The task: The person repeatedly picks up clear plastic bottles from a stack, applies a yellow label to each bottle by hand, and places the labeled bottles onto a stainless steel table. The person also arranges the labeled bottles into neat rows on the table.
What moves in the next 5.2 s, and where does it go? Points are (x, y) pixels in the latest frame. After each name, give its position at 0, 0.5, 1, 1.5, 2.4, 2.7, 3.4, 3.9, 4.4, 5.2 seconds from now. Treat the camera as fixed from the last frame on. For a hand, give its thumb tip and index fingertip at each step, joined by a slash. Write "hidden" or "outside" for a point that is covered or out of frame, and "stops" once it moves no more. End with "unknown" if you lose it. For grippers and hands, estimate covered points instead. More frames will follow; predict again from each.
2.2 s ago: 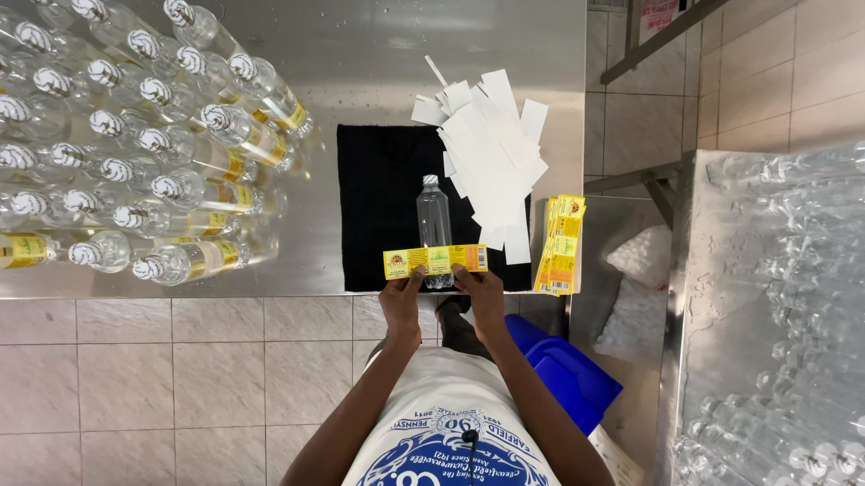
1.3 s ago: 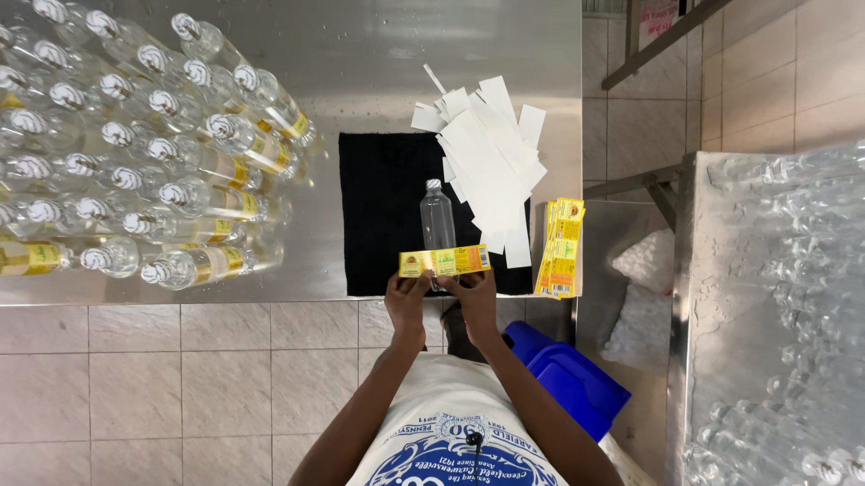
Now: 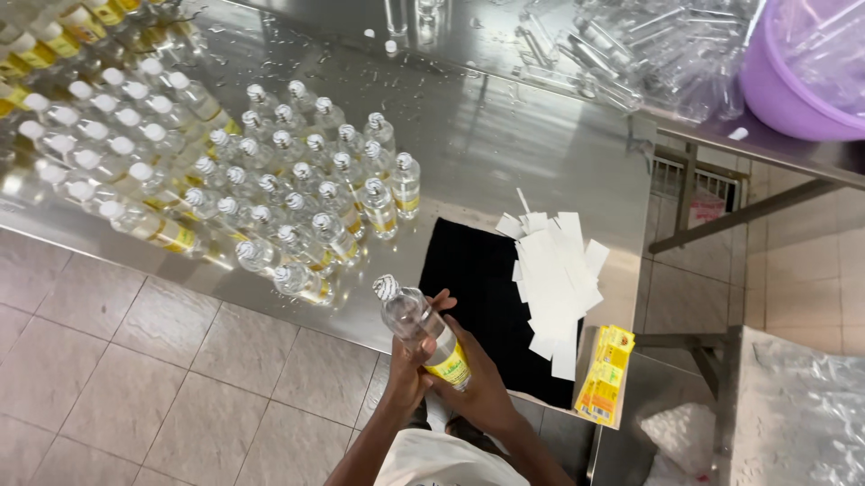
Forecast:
clear plastic bottle: (424, 333) (387, 291) (367, 230) hidden hidden hidden (365, 228) stops
yellow label: (449, 364) hidden hidden hidden hidden hidden (370, 237) stops
clear plastic bottle: hidden hidden hidden hidden hidden (794, 324) (495, 319) (505, 314) stops
yellow label: hidden hidden hidden hidden hidden hidden hidden (595, 368) (608, 372) (585, 353)
left hand: (432, 344)/(437, 300) (403, 301)/(376, 263) (386, 318)/(369, 294) (482, 323)/(481, 303) (480, 363)/(471, 348) (468, 370)/(461, 356) (448, 339)/(451, 329) (480, 330)/(486, 322) (516, 347)/(521, 341) (573, 350)/(565, 353)
right hand: (425, 377)/(445, 319) (386, 305)/(395, 280) (361, 251)/(381, 249) (680, 444)/(686, 439) outside (786, 315)/(802, 313) (485, 277)/(493, 285) (603, 366)/(620, 366) (614, 378)/(615, 375) (569, 361)/(593, 340)

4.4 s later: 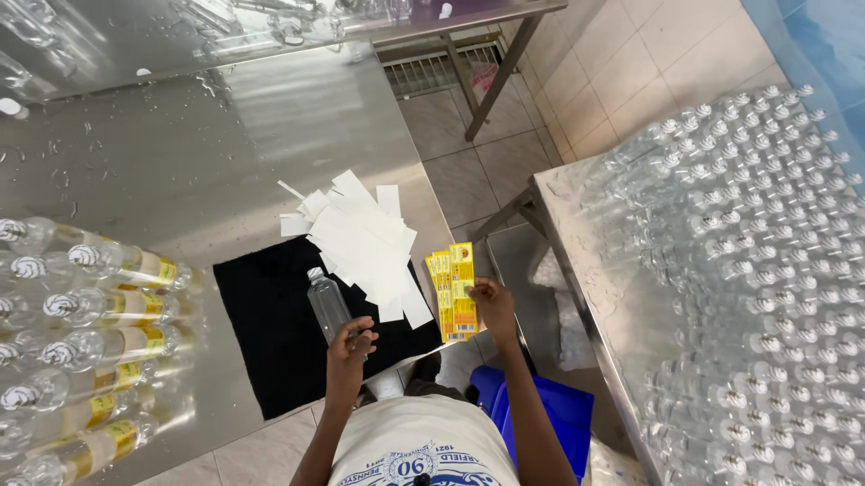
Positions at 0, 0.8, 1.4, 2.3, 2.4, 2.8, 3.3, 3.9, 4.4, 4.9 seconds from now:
yellow label: (462, 288) (411, 306) (392, 334) (396, 344) (397, 344) (408, 341) (392, 333) (409, 312) (402, 337) (408, 351)
left hand: (367, 333)/(371, 322) (400, 311)/(396, 319) (375, 330)/(377, 322) (376, 337)/(377, 325) (378, 338)/(378, 328) (391, 336)/(391, 334) (357, 316)/(360, 310) (384, 328)/(385, 308) (409, 331)/(414, 308) (407, 329)/(406, 319)
right hand: (468, 289)/(469, 285) (404, 322)/(410, 291) (386, 346)/(386, 317) (379, 354)/(381, 327) (379, 354)/(380, 331) (394, 346)/(394, 331) (402, 338)/(402, 311) (426, 318)/(431, 294) (425, 324)/(420, 316) (413, 330)/(410, 318)

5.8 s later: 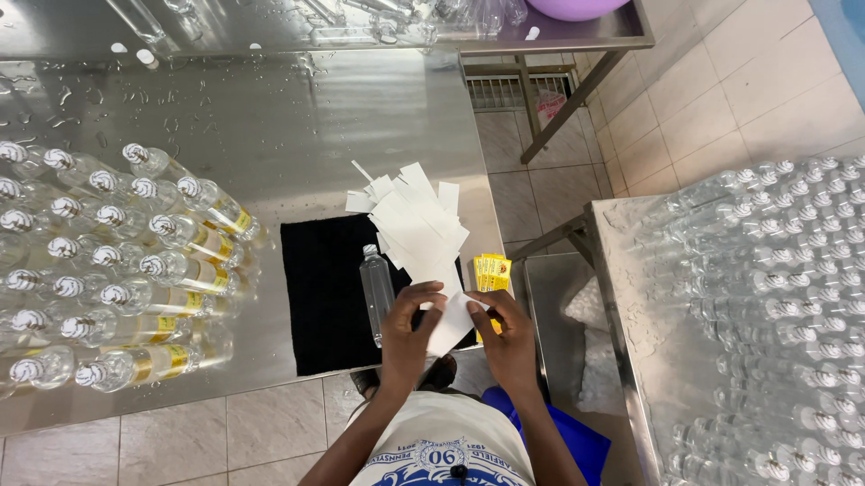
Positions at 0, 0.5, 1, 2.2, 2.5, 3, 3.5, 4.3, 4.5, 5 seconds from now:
yellow label: (450, 323) (452, 312) (475, 311) (436, 296) (427, 324) (357, 310) (390, 298) (392, 309) (390, 318) (387, 319)
white backing paper strip: hidden hidden hidden (453, 301) (448, 285) (434, 250) stops
left hand: (441, 302)/(444, 295) (441, 303)/(448, 299) (452, 345)/(454, 342) (448, 310)/(449, 301) (419, 310)/(417, 302) (334, 321)/(336, 316) (401, 313)/(398, 300) (379, 312)/(380, 326) (378, 323)/(376, 324) (374, 326)/(372, 325)
right hand: (472, 304)/(466, 294) (458, 313)/(454, 303) (494, 291)/(498, 268) (453, 308)/(447, 293) (465, 274)/(455, 285) (461, 214)/(453, 222) (399, 314)/(399, 297) (409, 307)/(412, 309) (405, 313)/(407, 321) (401, 314)/(404, 320)

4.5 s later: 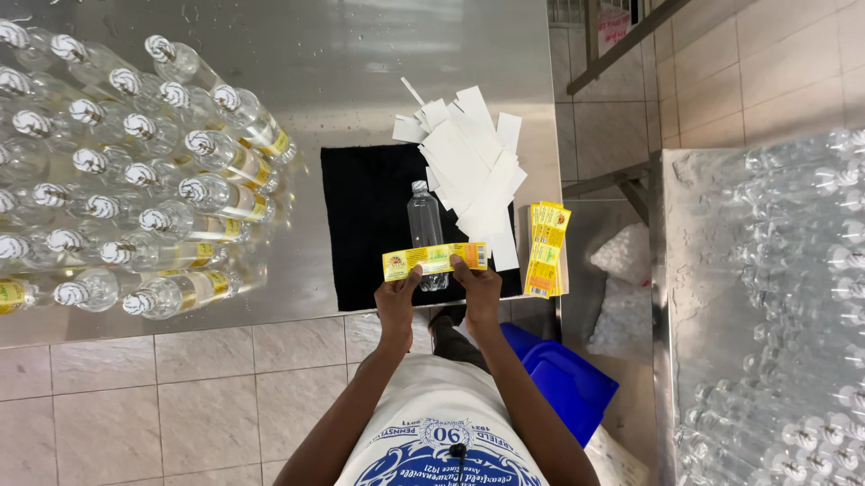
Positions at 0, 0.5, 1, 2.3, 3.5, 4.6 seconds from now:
clear plastic bottle: (427, 236) (427, 236) (427, 236) (396, 232) (319, 306) hidden
yellow label: (435, 261) (431, 261) (429, 261) (439, 261) (349, 329) hidden
left hand: (423, 266)/(419, 265) (418, 267)/(413, 265) (417, 268)/(413, 268) (419, 246)/(395, 235) (327, 305)/(324, 273) (318, 266)/(279, 284)
right hand: (452, 257)/(453, 265) (446, 257)/(447, 263) (444, 257)/(446, 262) (414, 290)/(453, 244) (353, 346)/(339, 306) (794, 220)/(820, 215)

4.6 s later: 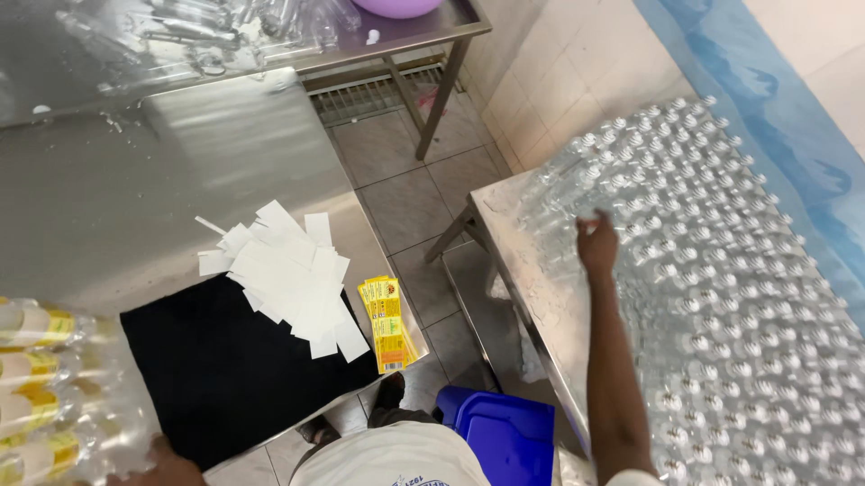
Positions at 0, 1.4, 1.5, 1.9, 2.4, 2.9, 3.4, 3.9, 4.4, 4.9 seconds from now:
clear plastic bottle: hidden (213, 376) (212, 376) (255, 365) (237, 364) stops
yellow label: hidden hidden hidden hidden (394, 321) (391, 336) (311, 374) (276, 396) (272, 407) (275, 409)
left hand: (155, 436)/(108, 477) (188, 460)/(164, 448) (181, 464)/(155, 450) (164, 462)/(153, 443) (233, 412)/(218, 396) (280, 382)/(282, 363) (269, 376)/(278, 366) (251, 402)/(260, 385) (246, 409)/(254, 404) (257, 406)/(267, 387)
right hand: (579, 218)/(595, 208) (241, 346)/(267, 319) (240, 339)/(266, 326) (238, 318)/(260, 307) (398, 293)/(413, 290) (395, 313)/(397, 311) (276, 397)/(274, 372) (263, 413)/(255, 378) (262, 425)/(264, 386) (261, 424)/(255, 393)

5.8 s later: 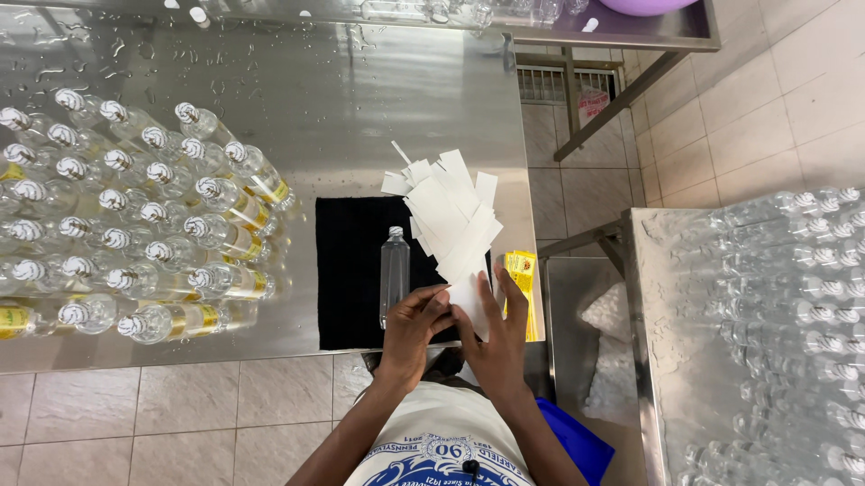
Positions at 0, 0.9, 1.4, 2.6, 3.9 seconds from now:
yellow label: (469, 305) (463, 298) (454, 297) (448, 312) (455, 301)
left hand: (443, 296)/(449, 288) (438, 297)/(443, 288) (438, 296)/(442, 286) (453, 303)/(447, 294) (398, 304)/(400, 291)
right hand: (459, 306)/(480, 272) (453, 308)/(453, 284) (456, 309)/(452, 286) (467, 301)/(460, 291) (469, 289)/(467, 288)

